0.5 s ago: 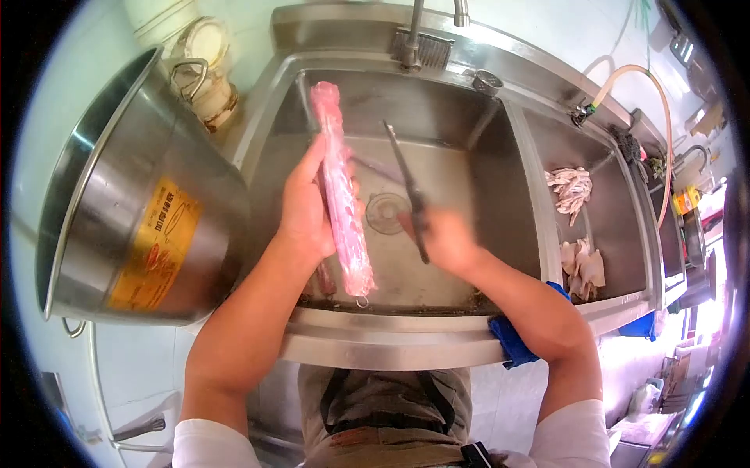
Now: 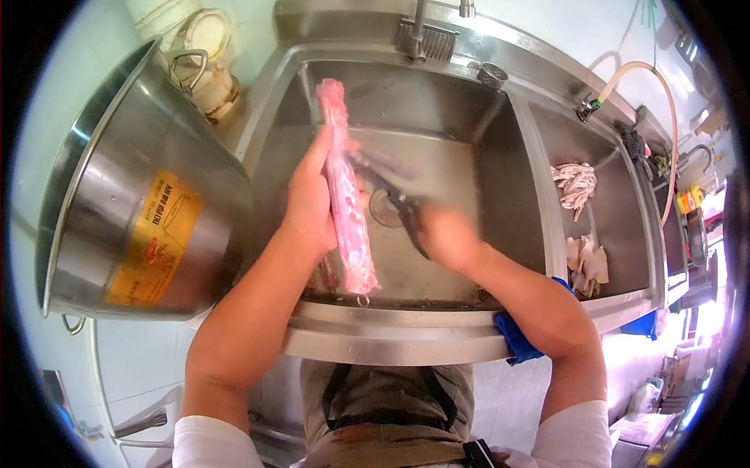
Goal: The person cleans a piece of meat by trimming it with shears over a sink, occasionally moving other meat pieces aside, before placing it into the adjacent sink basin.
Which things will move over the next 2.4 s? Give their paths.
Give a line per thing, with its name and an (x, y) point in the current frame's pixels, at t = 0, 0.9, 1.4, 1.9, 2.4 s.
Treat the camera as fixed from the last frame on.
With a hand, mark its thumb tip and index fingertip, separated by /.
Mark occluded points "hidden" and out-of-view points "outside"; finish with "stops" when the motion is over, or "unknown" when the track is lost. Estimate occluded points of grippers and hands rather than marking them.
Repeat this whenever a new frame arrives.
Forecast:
long pink piece of meat: (345, 187) (371, 200) (364, 201) (376, 200) (371, 208)
black kitchen shears: (396, 199) (433, 167) (452, 148) (437, 156) (434, 199)
left hand: (326, 130)/(354, 150) (392, 189)/(385, 173) (382, 173)/(379, 172) (393, 179)/(393, 171) (393, 190)/(379, 171)
right hand: (417, 227)/(426, 224) (444, 201)/(455, 198) (460, 187)/(467, 183) (460, 191)/(472, 183) (449, 222)/(455, 224)

